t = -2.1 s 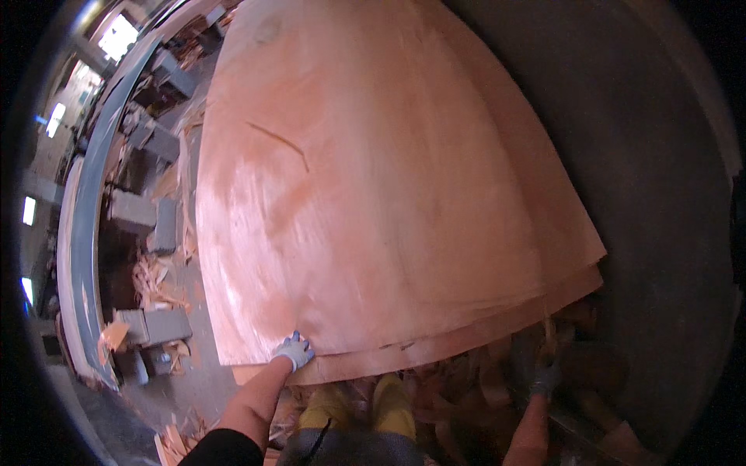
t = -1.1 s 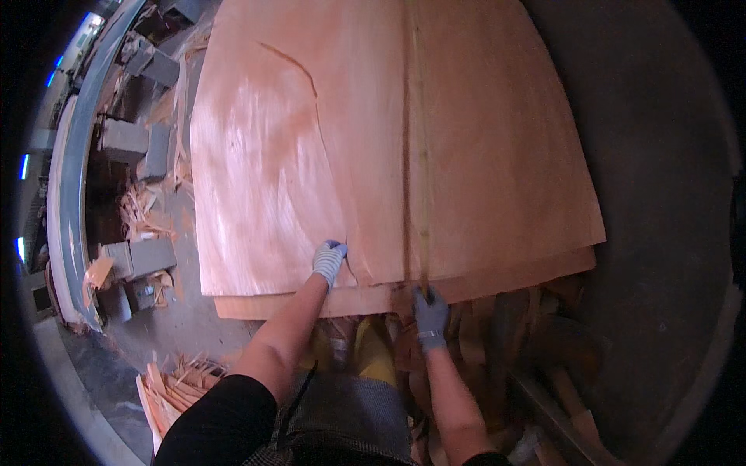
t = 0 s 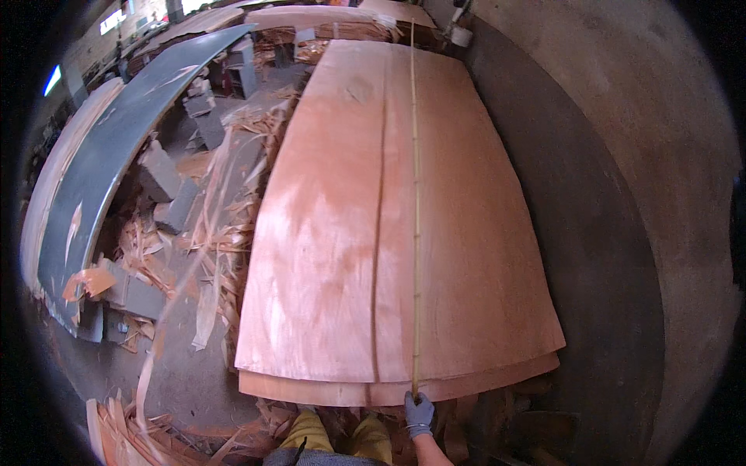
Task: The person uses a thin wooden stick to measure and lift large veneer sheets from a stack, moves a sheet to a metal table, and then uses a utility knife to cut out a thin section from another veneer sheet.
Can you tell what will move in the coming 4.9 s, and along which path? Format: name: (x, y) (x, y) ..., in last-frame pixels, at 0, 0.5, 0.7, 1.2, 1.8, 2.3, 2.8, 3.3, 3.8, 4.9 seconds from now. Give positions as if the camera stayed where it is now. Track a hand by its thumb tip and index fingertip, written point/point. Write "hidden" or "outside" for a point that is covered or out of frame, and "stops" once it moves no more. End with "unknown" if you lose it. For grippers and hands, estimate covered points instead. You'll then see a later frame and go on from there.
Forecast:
long thin bamboo stick: (416, 198) (349, 240) (373, 231) (325, 256) (165, 222) (56, 253) (42, 248) hidden hidden hidden
narrow veneer strip: (192, 268) (200, 364) (204, 411) (209, 412) (169, 372) hidden hidden hidden hidden hidden
left hand: (210, 414)/(214, 418) (211, 416)/(214, 422) (191, 414)/(197, 422) (188, 411)/(190, 416) (153, 405)/(146, 393) (91, 374)/(89, 360) (62, 365)/(64, 363) unknown
right hand: (407, 394)/(413, 400) (394, 422)/(403, 423) (400, 414)/(408, 418) outside (228, 392)/(234, 402) (79, 325)/(85, 334) (81, 318)/(74, 313) (69, 302)/(67, 287) (40, 296)/(43, 291) unknown

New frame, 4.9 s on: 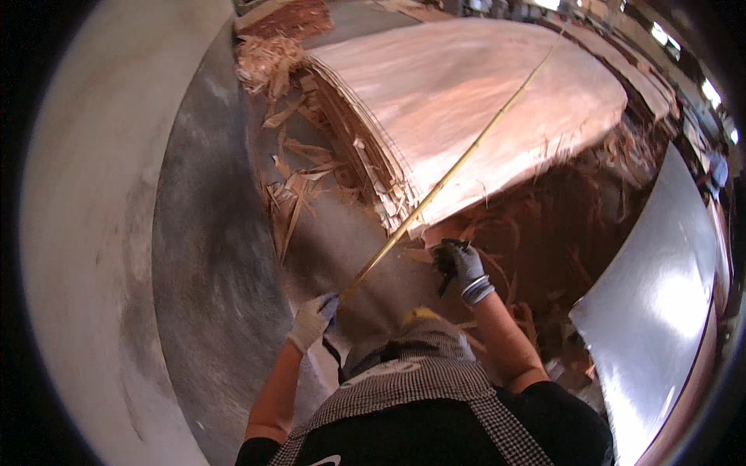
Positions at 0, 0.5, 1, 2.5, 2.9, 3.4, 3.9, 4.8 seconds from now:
long thin bamboo stick: (455, 167) (438, 113) (438, 87) (382, 137) (356, 111) (341, 106) (330, 102) (323, 89)
large split veneer sheet: (472, 99) (472, 99) (445, 97) (441, 56) (422, 46) (415, 44) (413, 50) (394, 50)
dark utility knife: (444, 277) (417, 233) (433, 199) (345, 155) (333, 141) (321, 128) (311, 117) (307, 97)
left hand: (336, 302)/(338, 299) (326, 188)/(328, 188) (367, 128)/(367, 118) (366, 103)/(368, 111) (342, 105)/(338, 116) (330, 68)/(334, 75) (360, 83)/(367, 86) (325, 68)/(328, 67)
right hand: (451, 244)/(445, 241) (426, 211)/(427, 211) (435, 191)/(437, 194) (373, 140)/(368, 145) (345, 115)/(342, 118) (328, 109)/(332, 112) (320, 104)/(322, 106) (313, 91)/(317, 93)

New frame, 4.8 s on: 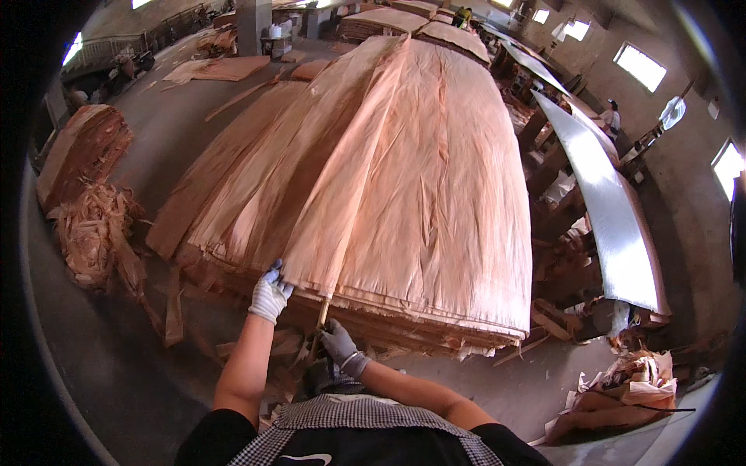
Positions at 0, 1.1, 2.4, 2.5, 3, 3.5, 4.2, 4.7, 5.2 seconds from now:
long thin bamboo stick: (323, 312) (462, 298) hidden hidden hidden hidden (642, 292) (637, 307) (645, 302)
large split veneer sheet: (344, 169) (355, 187) (582, 267) (585, 265) (615, 250) (628, 251) (625, 233) (628, 236) (636, 239)
dark utility knife: (315, 344) (461, 349) hidden hidden hidden hidden (641, 310) (643, 319) (646, 328)
left hand: (277, 269)/(278, 263) (274, 277)/(290, 277) (547, 373)/(544, 371) (549, 370)/(546, 369) (595, 346)/(591, 346) (613, 326)/(610, 327) (596, 279)/(595, 282) (592, 287)/(589, 287) (592, 281)/(589, 276)
right hand: (316, 329)/(316, 325) (464, 297)/(461, 309) (582, 388)/(581, 390) (584, 386)/(583, 388) (626, 353)/(626, 356) (635, 335)/(634, 337) (641, 294)/(639, 296) (638, 315)/(637, 318) (646, 314)/(645, 315)

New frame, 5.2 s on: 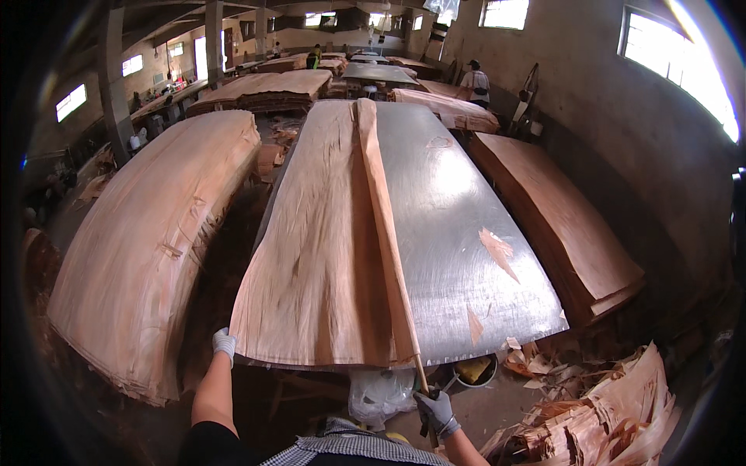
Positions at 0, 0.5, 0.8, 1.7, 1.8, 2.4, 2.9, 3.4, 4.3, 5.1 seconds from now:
long thin bamboo stick: (418, 363) (452, 360) (458, 347) (496, 332) (502, 328) (498, 325) (498, 330) (487, 343) (491, 334) (510, 336)
large split veneer sheet: (332, 233) (339, 226) (354, 222) (421, 225) (423, 226) (417, 225) (421, 227) (437, 224) (461, 224) (466, 219)
dark utility knife: (424, 426) (461, 421) (473, 408) (500, 375) (504, 367) (508, 366) hidden hidden (495, 382) (521, 387)
left hand: (238, 334)/(235, 326) (239, 330)/(237, 327) (251, 329)/(234, 317) (347, 361)/(330, 343) (348, 358)/(332, 340) (344, 365)/(328, 345) (342, 370)/(327, 350) (349, 351)/(339, 333) (523, 273)/(520, 274) (500, 295)/(496, 295)
right hand: (423, 392)/(427, 395) (451, 380)/(452, 383) (449, 367)/(451, 370) (495, 348)/(497, 353) (501, 344)/(501, 350) (498, 335)/(497, 339) (503, 337)/(495, 341) (487, 350)/(485, 353) (499, 345)/(488, 349) (517, 358)/(518, 363)

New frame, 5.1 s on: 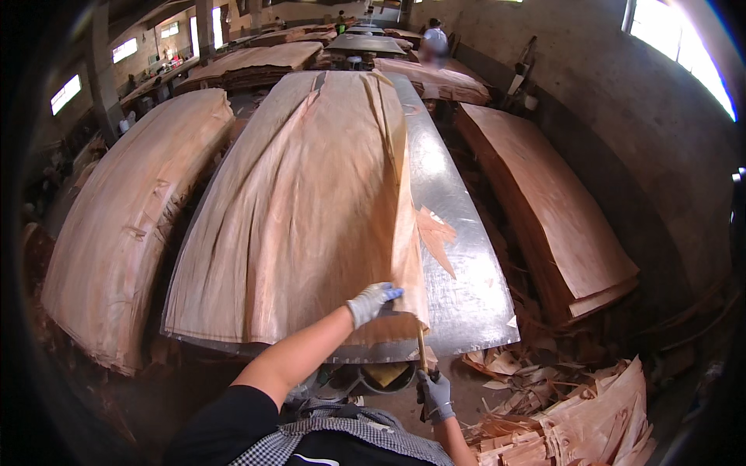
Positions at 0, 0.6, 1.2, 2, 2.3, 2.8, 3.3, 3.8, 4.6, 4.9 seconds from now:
long thin bamboo stick: (421, 344) (441, 331) (464, 327) (487, 322) (475, 215) (436, 222) (453, 201) (459, 205) (439, 273) (425, 218)
large split veneer sheet: (321, 198) (283, 213) (281, 205) (338, 197) (372, 210) (372, 210) (380, 207) (372, 212) (335, 241) (335, 241)
dark utility knife: (423, 408) (443, 368) hidden hidden hidden hidden hidden hidden hidden hidden
left hand: (408, 292)/(407, 292) (379, 329)/(379, 334) (261, 333)/(243, 314) (299, 323)/(281, 305) (289, 330)/(271, 311) (317, 332)/(302, 311) unknown
right hand: (424, 372)/(426, 378) (440, 330)/(444, 339) (454, 345)/(456, 352) (489, 324)/(496, 324) (507, 377)/(511, 381) (463, 347)/(465, 356) (501, 328)/(507, 328) (509, 328)/(513, 330) (460, 381)/(464, 379) (454, 357)/(459, 356)

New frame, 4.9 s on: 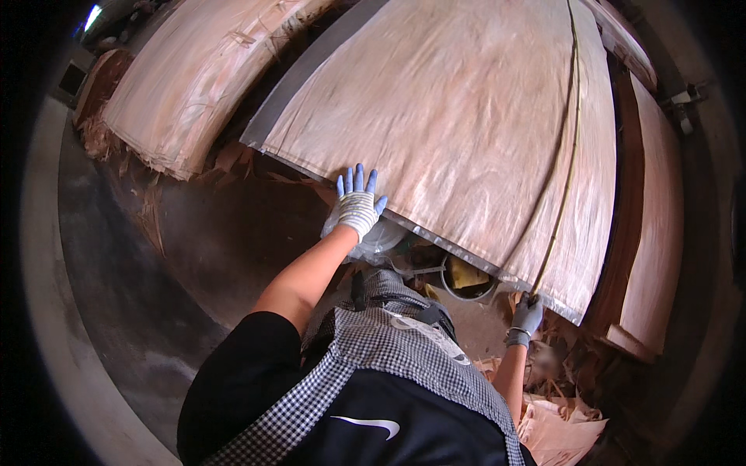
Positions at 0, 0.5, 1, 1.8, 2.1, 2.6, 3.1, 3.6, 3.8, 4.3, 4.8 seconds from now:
long thin bamboo stick: (574, 146) (572, 123) (567, 135) (528, 165) (542, 146) (578, 143) (585, 159) (560, 166) (557, 184) (561, 195) (512, 137)
dark utility knife: hidden hidden (487, 322) (476, 312) (487, 323) (494, 330) (489, 335) (475, 323) (466, 334) hidden hidden
left hand: (385, 198)/(374, 171) (380, 187)/(367, 160) (383, 199)/(377, 170) (384, 198)/(381, 170) (398, 218)/(397, 188) (390, 221)/(391, 190) (388, 220)/(390, 189) (358, 186)/(348, 162) (352, 176)/(340, 155) (402, 222)/(408, 194) (405, 230)/(410, 201)
right hand: (526, 293)/(529, 295) (524, 277)/(536, 274) (502, 279)/(502, 281) (491, 272)/(490, 272) (505, 285)/(503, 291) (518, 292)/(516, 299) (513, 299)/(511, 305) (490, 296)/(487, 302) (483, 304)/(480, 308) (486, 321)/(485, 323) (475, 302)/(475, 306)

